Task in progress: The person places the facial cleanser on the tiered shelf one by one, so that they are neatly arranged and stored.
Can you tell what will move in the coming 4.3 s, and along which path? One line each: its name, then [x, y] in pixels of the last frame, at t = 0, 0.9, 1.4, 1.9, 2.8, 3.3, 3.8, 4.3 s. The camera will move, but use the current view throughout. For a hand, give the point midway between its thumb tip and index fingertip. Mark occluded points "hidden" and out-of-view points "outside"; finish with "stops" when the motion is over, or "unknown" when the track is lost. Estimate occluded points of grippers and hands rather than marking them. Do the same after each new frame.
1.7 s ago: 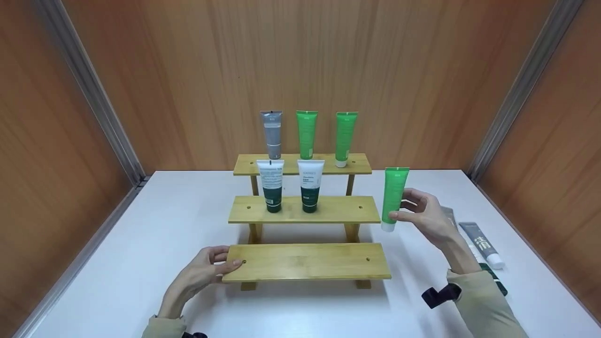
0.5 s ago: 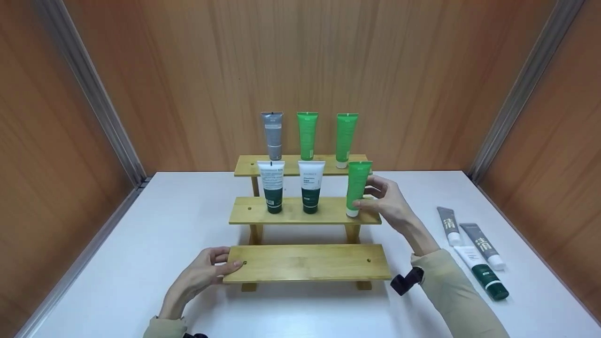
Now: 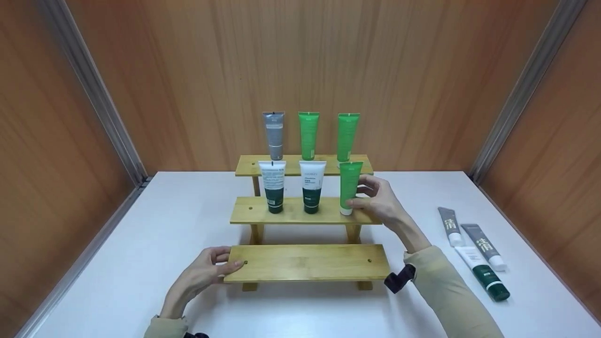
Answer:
right hand: [341, 192] [342, 192] [341, 191] [341, 191] [371, 210] [452, 252] [475, 268] [476, 271]

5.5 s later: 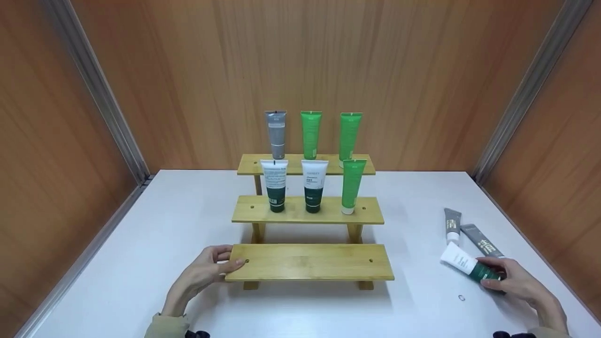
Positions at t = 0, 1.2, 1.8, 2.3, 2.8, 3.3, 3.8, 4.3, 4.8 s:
white and dark green tube: [473, 268] [457, 245] [442, 235] [429, 226] [415, 224] [391, 224] [362, 226] [336, 225] [311, 227]
right hand: [473, 271] [452, 250] [439, 235] [424, 227] [408, 225] [383, 224] [354, 225] [328, 224] [302, 226]

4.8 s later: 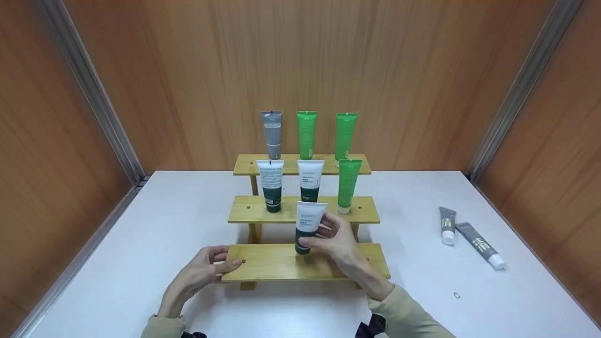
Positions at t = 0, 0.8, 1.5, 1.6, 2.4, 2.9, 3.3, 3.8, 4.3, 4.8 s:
white and dark green tube: [307, 227] [280, 234] [271, 237] stops
right hand: [299, 226] [273, 232] [264, 236] [264, 237] [262, 238] [264, 238] [315, 226] [410, 216] [438, 230] [438, 236]

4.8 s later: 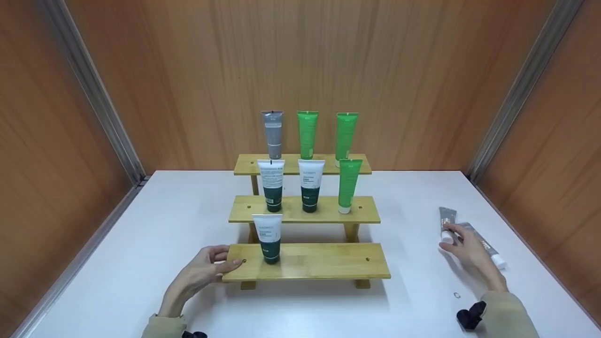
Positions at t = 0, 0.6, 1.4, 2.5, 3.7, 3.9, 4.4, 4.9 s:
grey tube with white cap: [448, 225] [440, 231] [430, 240] [426, 239] [419, 227] [417, 224] [410, 220] [404, 222]
right hand: [438, 236] [438, 237] [435, 242] [429, 242] [418, 234] [416, 232] [408, 229] [399, 229]

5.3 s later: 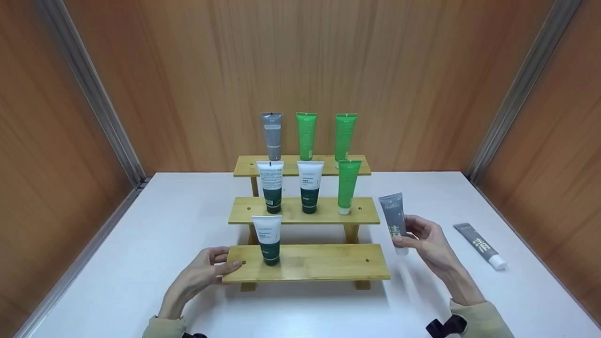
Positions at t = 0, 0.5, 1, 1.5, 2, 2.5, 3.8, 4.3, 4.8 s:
grey tube with white cap: [395, 223] [382, 224] [366, 226] [348, 228] [334, 231] [322, 234] [311, 236] stops
right hand: [389, 230] [374, 230] [357, 231] [340, 232] [326, 234] [312, 234] [304, 239] [361, 235] [443, 228]

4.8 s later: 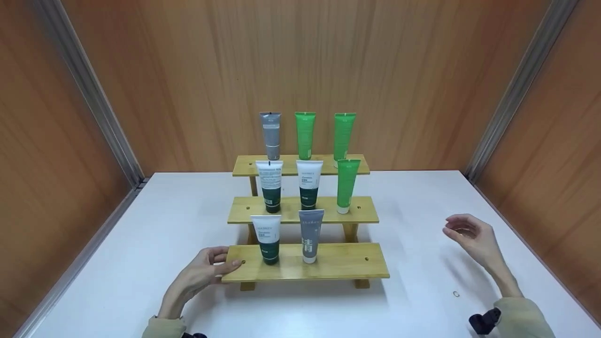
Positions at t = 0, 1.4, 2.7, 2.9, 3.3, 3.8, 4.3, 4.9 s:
grey tube with white cap: hidden [477, 242] [454, 253] [455, 253] [453, 253] [452, 251] [448, 247] [435, 241]
right hand: [442, 226] [472, 244] [454, 245] [454, 245] [453, 246] [451, 245] [444, 242] [431, 235]

